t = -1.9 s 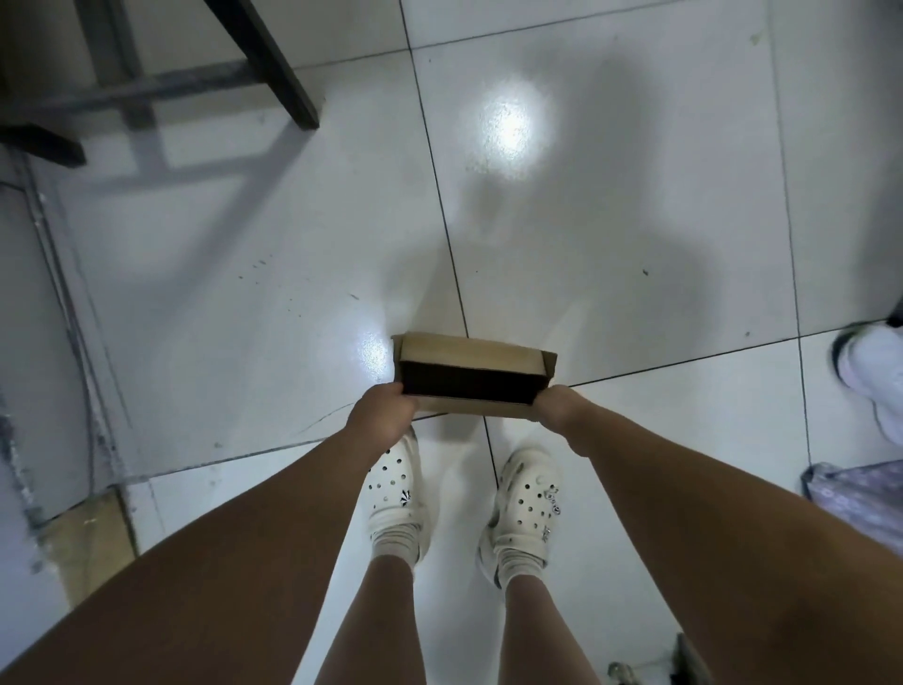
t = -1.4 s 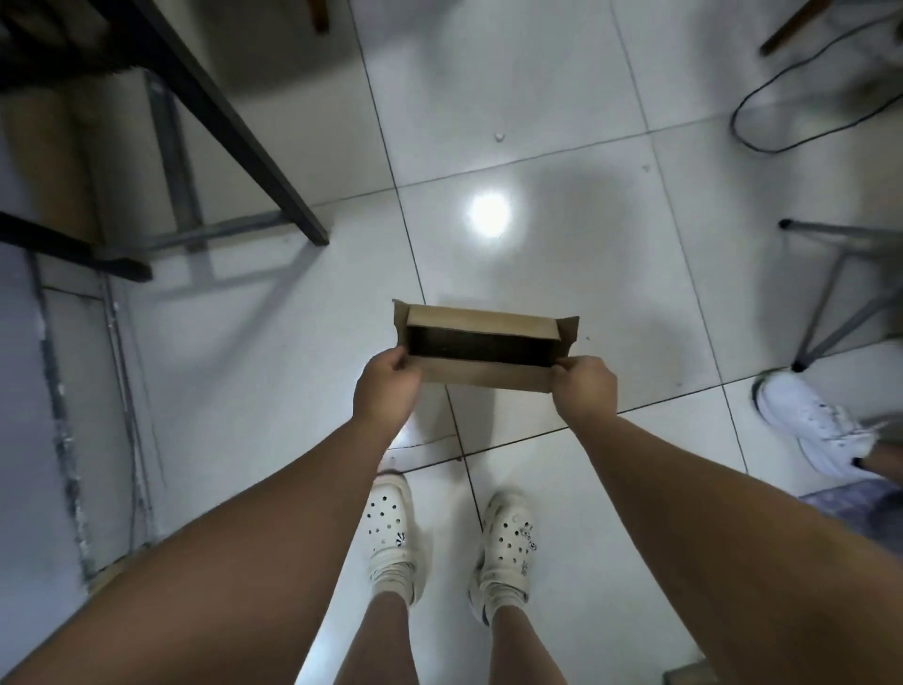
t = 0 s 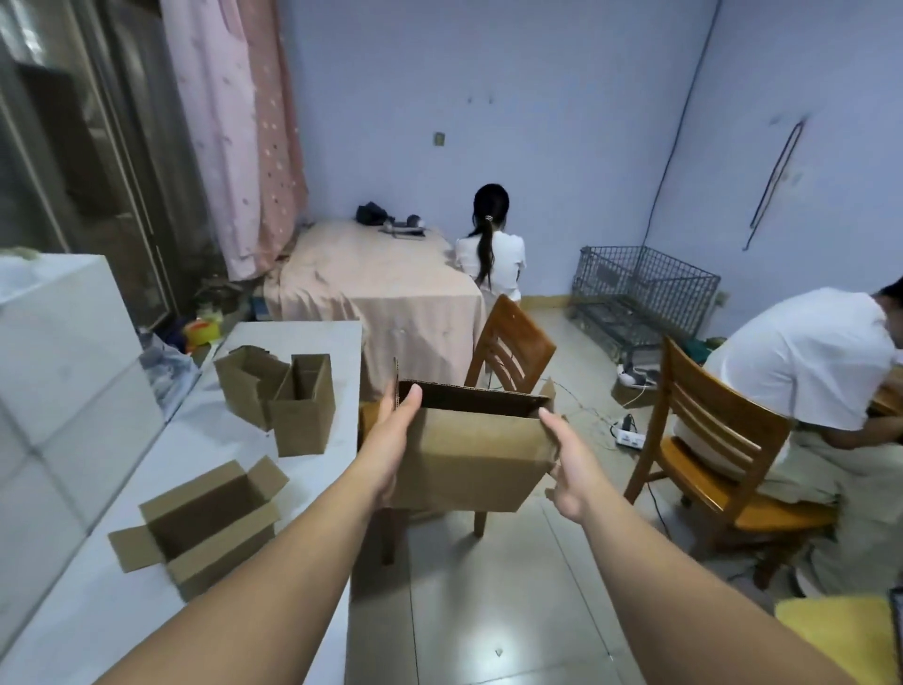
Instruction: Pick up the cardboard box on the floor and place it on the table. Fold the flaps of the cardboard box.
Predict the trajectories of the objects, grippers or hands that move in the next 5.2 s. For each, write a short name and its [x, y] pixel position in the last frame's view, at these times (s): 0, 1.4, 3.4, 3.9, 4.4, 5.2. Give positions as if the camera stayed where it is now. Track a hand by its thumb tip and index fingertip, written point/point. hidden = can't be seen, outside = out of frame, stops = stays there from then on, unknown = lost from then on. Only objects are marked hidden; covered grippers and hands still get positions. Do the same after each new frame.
brown cardboard box: [471, 448] [396, 300] [287, 364] [282, 368] [290, 364] [266, 372]
left hand: [418, 380]/[399, 369] [367, 311]/[366, 301] [235, 366]/[215, 381] [278, 365]/[231, 363] [296, 330]/[252, 339] [267, 339]/[259, 346]
right hand: [536, 409]/[537, 416] [419, 277]/[417, 283] [298, 342]/[299, 345] [294, 350]/[292, 352] [287, 345]/[287, 347] [244, 349]/[251, 349]

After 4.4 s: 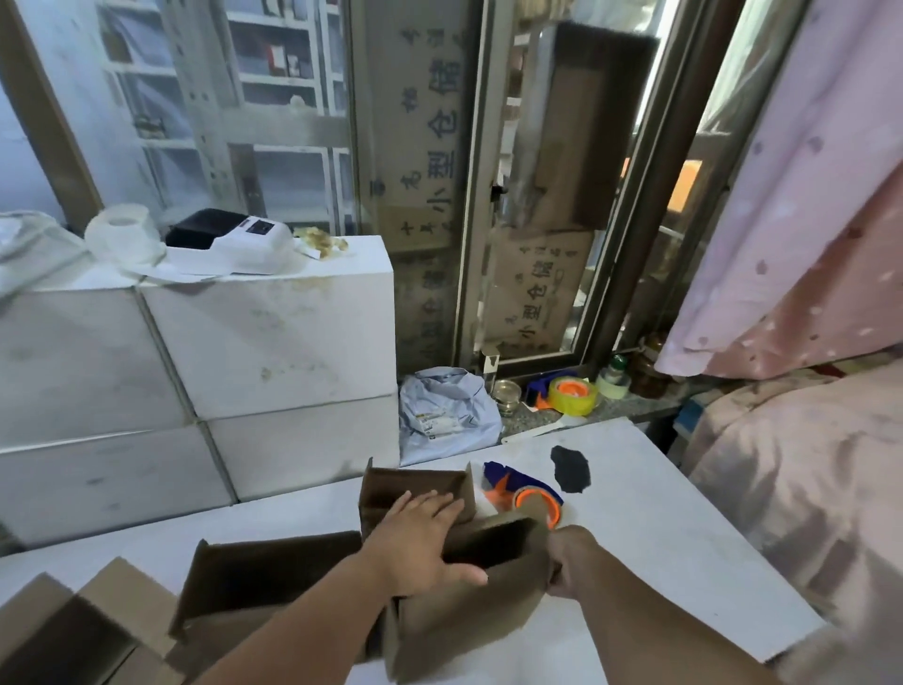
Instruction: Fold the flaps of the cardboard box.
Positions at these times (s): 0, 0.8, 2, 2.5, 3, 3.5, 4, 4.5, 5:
brown cardboard box: [468, 590] [455, 550] [546, 614] [546, 617] [551, 616] [545, 607] [536, 602] [548, 614] [553, 614]
left hand: [495, 573]/[466, 494] [523, 503]/[518, 497] [557, 547]/[550, 527] [585, 579]/[551, 542] [599, 609]/[547, 527] [543, 569]/[525, 529] [550, 590]/[510, 571] [576, 655]/[556, 612] [565, 623]/[524, 592]
right hand: [541, 542]/[534, 548] [504, 480]/[512, 488] [600, 530]/[581, 498] [604, 528]/[571, 519] [567, 553]/[554, 524] [560, 542]/[536, 511] [557, 538]/[532, 506] [574, 527]/[553, 544] [602, 507]/[562, 534]

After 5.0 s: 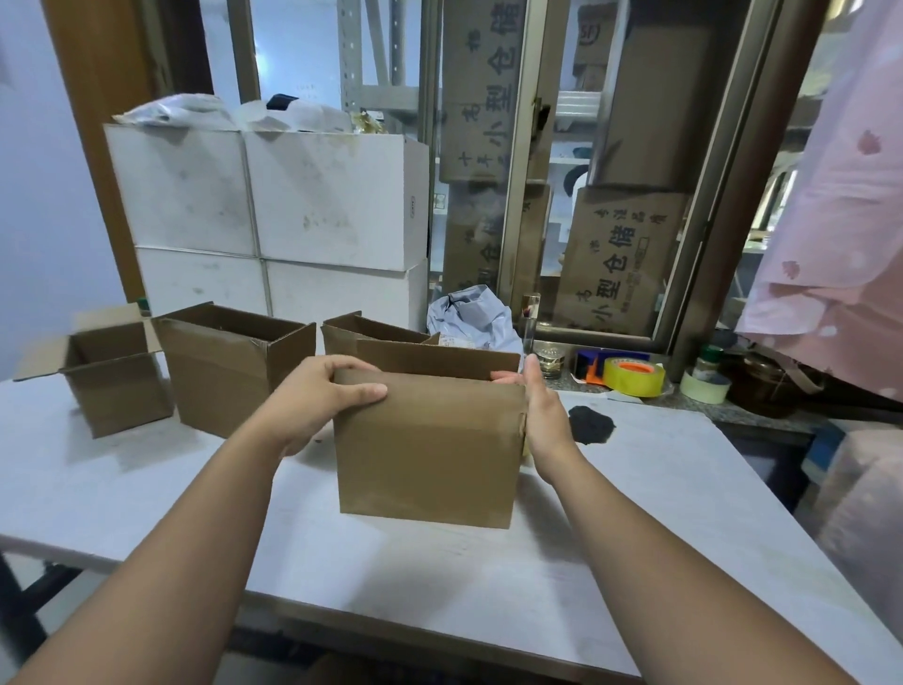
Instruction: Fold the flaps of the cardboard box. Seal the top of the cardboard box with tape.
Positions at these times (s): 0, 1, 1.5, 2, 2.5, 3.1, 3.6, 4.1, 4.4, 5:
brown cardboard box: [429, 442] [428, 450] [428, 443] [424, 444] [485, 443] [503, 441] stops
orange and blue tape dispenser: [530, 436] [530, 436] [520, 420] [538, 398] [596, 327] [574, 327] [557, 334] [555, 333] stops
left hand: [404, 396]/[390, 378] [469, 391]/[460, 368] [485, 412]/[471, 366] [496, 442]/[474, 367] [556, 437]/[526, 369] [565, 319]/[538, 292] [482, 321]/[488, 319] [459, 322]/[436, 310] [451, 316]/[435, 310] [433, 320]/[426, 327]
right hand: [528, 353]/[483, 386] [499, 375]/[493, 388] [512, 425]/[527, 425] [547, 421]/[537, 417] [579, 364]/[582, 352] [578, 355]/[578, 328] [573, 370]/[575, 330] [577, 370]/[575, 329] [573, 368]/[574, 328] [569, 368]/[569, 330]

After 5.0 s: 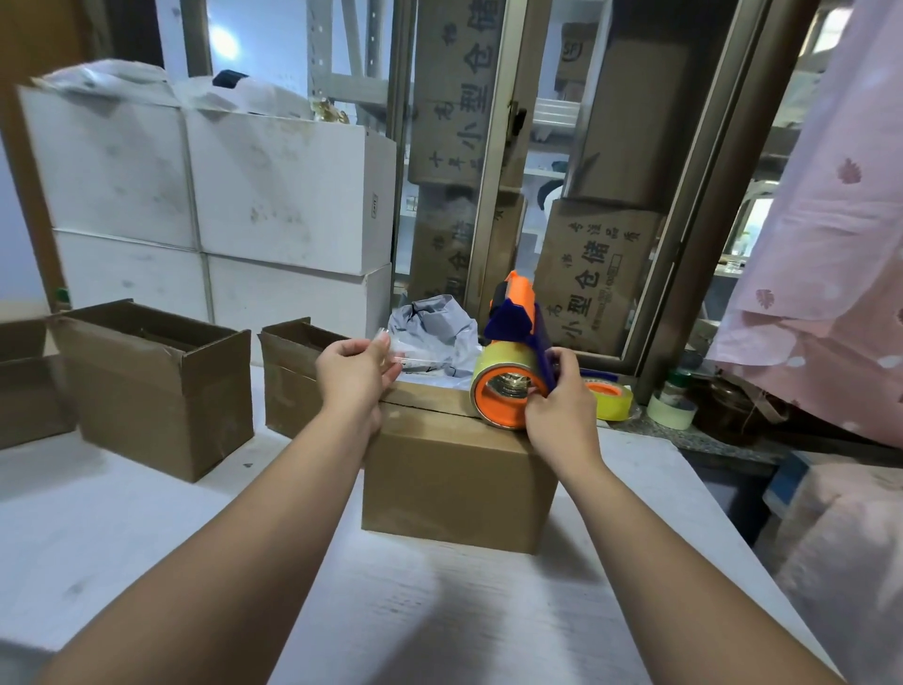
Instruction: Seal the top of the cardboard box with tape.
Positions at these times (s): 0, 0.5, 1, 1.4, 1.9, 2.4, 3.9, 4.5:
left hand: [383, 334]/[374, 342] [404, 343]/[378, 349] [396, 385]/[395, 352] [374, 368]/[373, 345] [367, 349]/[370, 344] [371, 370]/[371, 368] [358, 388]/[351, 363] [361, 376]/[355, 358]

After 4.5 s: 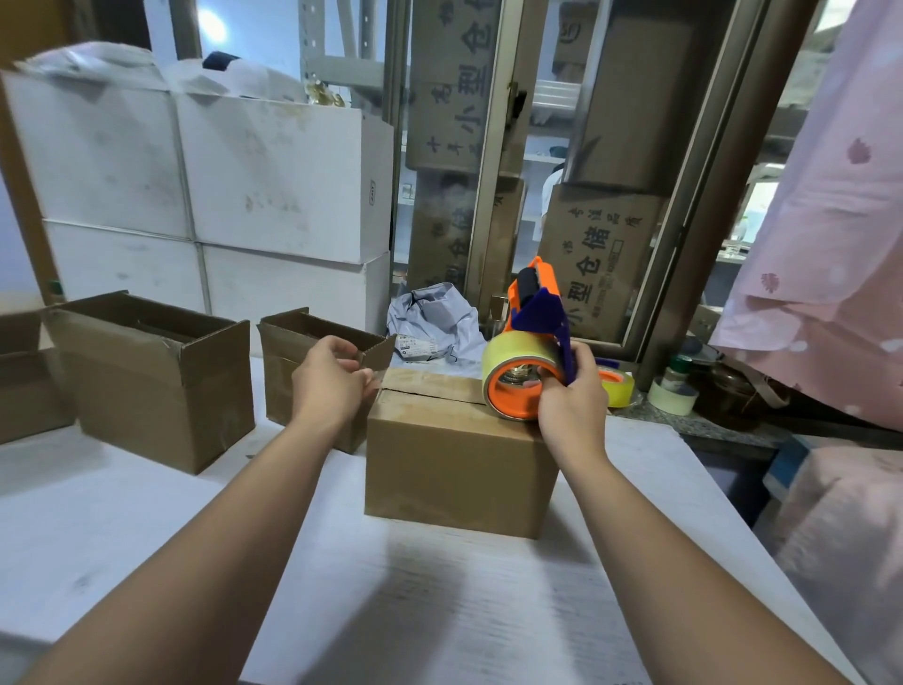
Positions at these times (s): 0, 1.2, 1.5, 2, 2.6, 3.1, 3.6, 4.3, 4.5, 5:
orange and blue tape dispenser: [528, 346] [527, 345] [527, 345] [526, 345] [525, 344] [523, 343] [523, 344] [532, 355] [536, 353] [555, 350]
left hand: [363, 365]/[356, 348] [373, 411]/[386, 399] [372, 380]/[373, 369] [406, 387]/[372, 341] [445, 387]/[410, 344] [444, 387]/[413, 348] [443, 387]/[415, 350] [451, 390]/[430, 356] [453, 392]/[427, 354] [448, 392]/[409, 349]
right hand: [545, 376]/[546, 341] [544, 376]/[545, 341] [542, 375]/[545, 341] [544, 375]/[550, 340] [544, 375]/[550, 343] [544, 378]/[549, 345] [542, 376]/[549, 341] [568, 370]/[562, 328] [572, 373]/[568, 335] [572, 377]/[576, 354]

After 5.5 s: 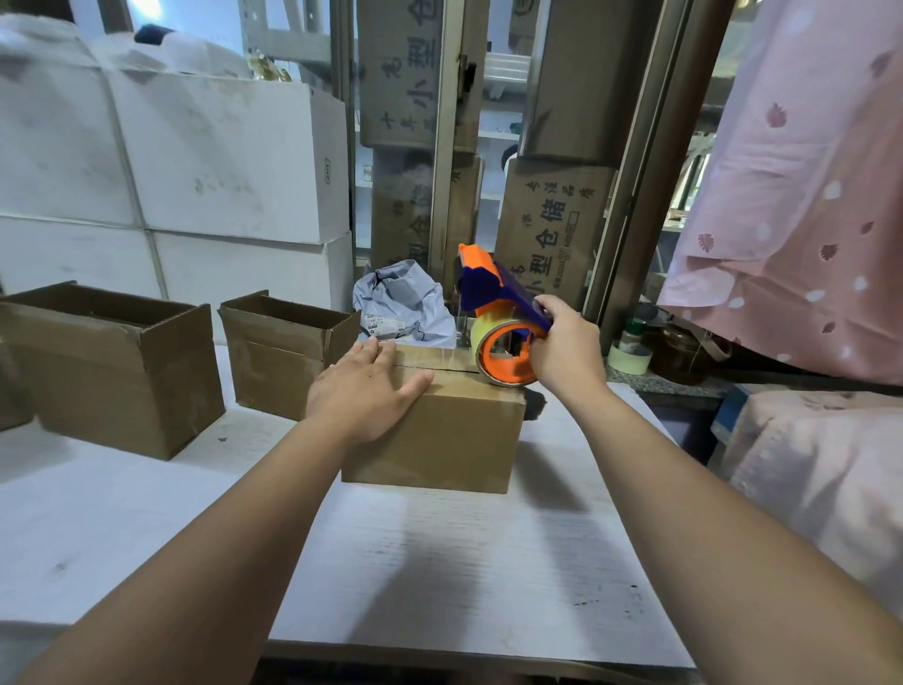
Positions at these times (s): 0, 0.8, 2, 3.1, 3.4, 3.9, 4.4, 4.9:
orange and blue tape dispenser: [504, 316] [524, 318] [572, 338] [571, 386] [571, 388] [570, 381] [571, 391] [581, 390]
left hand: [429, 366]/[391, 331] [431, 372]/[408, 330] [431, 373]/[419, 340] [432, 374]/[420, 349] [435, 377]/[404, 335] [503, 342]/[482, 330] [501, 359]/[473, 346] [505, 365]/[472, 351]
right hand: [537, 336]/[526, 300] [549, 344]/[544, 318] [557, 363]/[586, 346] [546, 410]/[570, 400] [547, 412]/[572, 400] [548, 402]/[563, 396] [546, 403]/[574, 379] [594, 410]/[592, 356]

